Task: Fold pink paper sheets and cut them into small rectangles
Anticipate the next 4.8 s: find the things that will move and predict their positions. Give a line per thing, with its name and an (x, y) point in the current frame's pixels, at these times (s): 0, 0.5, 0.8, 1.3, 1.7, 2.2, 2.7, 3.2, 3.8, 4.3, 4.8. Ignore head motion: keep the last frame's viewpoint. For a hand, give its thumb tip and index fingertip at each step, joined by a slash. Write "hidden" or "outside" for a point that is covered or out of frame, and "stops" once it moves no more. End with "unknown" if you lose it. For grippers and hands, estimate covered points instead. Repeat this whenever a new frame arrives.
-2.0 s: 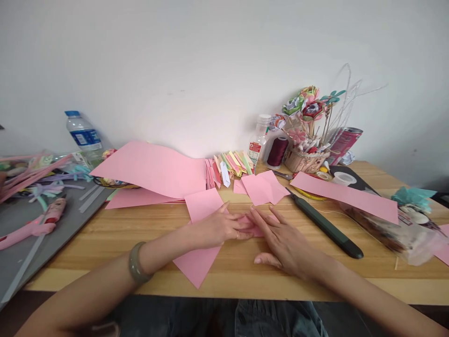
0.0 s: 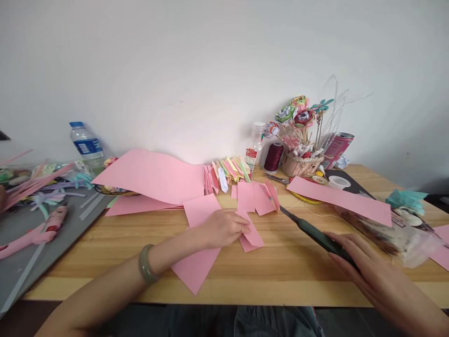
dark green utility knife: (321, 239) (290, 271) (291, 271) (289, 273) (291, 272) (284, 260) (270, 242) (263, 233) (256, 220) (312, 200) (325, 209)
left hand: (243, 228)/(250, 235) (242, 229)/(249, 233) (247, 233)/(247, 237) (246, 239)/(246, 217) (246, 239)/(246, 218) (245, 239)/(246, 219) (246, 239)/(242, 208) (246, 239)/(234, 212) (246, 239)/(233, 210) (236, 232)/(235, 214) (247, 179)/(244, 165)
right hand: (333, 256)/(323, 234) (320, 301)/(295, 268) (315, 296)/(290, 266) (309, 294)/(286, 262) (317, 298)/(294, 267) (305, 279)/(284, 252) (284, 254)/(271, 234) (276, 245)/(265, 228) (271, 231)/(261, 215) (321, 214)/(318, 194) (335, 222)/(331, 203)

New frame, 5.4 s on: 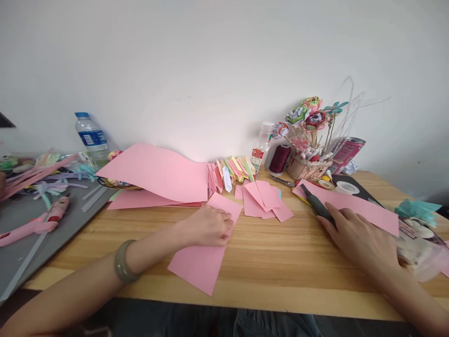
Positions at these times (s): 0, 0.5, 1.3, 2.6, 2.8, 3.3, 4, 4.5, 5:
dark green utility knife: (321, 210) (331, 220) stops
pink paper sheet: (222, 218) (246, 229) (269, 269) (264, 240) (257, 217) stops
right hand: (323, 216)/(327, 206) (284, 253)/(281, 227) (289, 269)/(289, 256) (279, 230)/(282, 241) (274, 211)/(274, 218) (271, 209)/(270, 210) (277, 210)/(275, 204) stops

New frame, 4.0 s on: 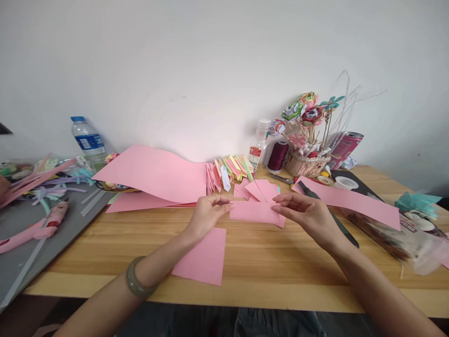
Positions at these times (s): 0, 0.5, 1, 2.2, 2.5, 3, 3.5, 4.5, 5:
pink paper sheet: (255, 212) (256, 213) (256, 213) (258, 227) (259, 239) (258, 240) (259, 239) (255, 238) (253, 238)
left hand: (236, 205)/(234, 205) (237, 205)/(235, 206) (236, 205)/(235, 205) (239, 230)/(240, 234) (236, 241)/(241, 250) (233, 247)/(231, 253) (248, 246)/(250, 244) (241, 247)/(249, 240) (239, 245)/(245, 243)
right hand: (275, 208)/(273, 201) (275, 209)/(274, 202) (275, 209)/(275, 202) (284, 234)/(281, 240) (285, 247)/(280, 254) (286, 254)/(277, 256) (275, 249)/(264, 247) (278, 250)/(262, 237) (278, 243)/(261, 232)

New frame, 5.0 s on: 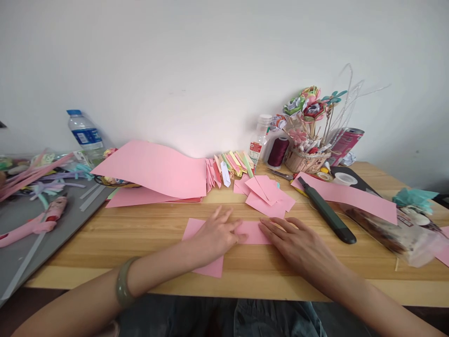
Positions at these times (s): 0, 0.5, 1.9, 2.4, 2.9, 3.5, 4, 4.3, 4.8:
dark green utility knife: (328, 211) (328, 211) (293, 275) (289, 273) (286, 274) (285, 275) (286, 273) (283, 264) (271, 243)
pink paper sheet: (253, 232) (256, 233) (246, 228) stops
left hand: (239, 239)/(245, 237) (232, 239)/(241, 239) (236, 227)/(246, 230) (244, 230)/(243, 233) (243, 232)/(249, 214) (243, 233)/(248, 215) (244, 233)/(249, 215) (244, 232)/(249, 215) (241, 234)/(243, 192)
right hand: (277, 237)/(261, 226) (286, 233)/(274, 226) (326, 295)/(298, 267) (311, 292)/(285, 263) (305, 290)/(281, 263) (306, 297)/(286, 266) (310, 294)/(289, 266) (301, 280)/(284, 255) (284, 255)/(273, 235)

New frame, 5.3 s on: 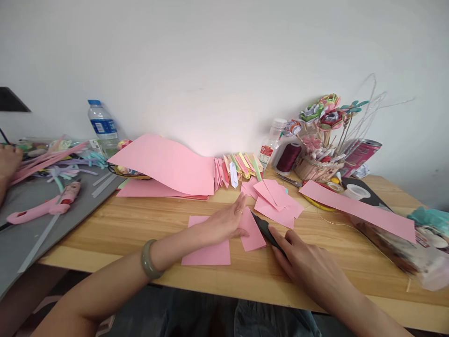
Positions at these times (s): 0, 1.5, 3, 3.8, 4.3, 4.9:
dark green utility knife: (270, 235) (346, 230) (339, 223) stops
pink paper sheet: (207, 247) (207, 247) (254, 271) (253, 262) (258, 224) (261, 200)
left hand: (246, 237)/(249, 192) (249, 198)/(250, 197) (238, 285)/(242, 281) (234, 257)/(236, 243) (244, 216)/(239, 216) (251, 201)/(247, 196)
right hand: (280, 245)/(270, 227) (350, 240)/(351, 220) (283, 303)/(273, 287) (269, 252)/(268, 248) (264, 217)/(267, 224) (275, 194)/(274, 201)

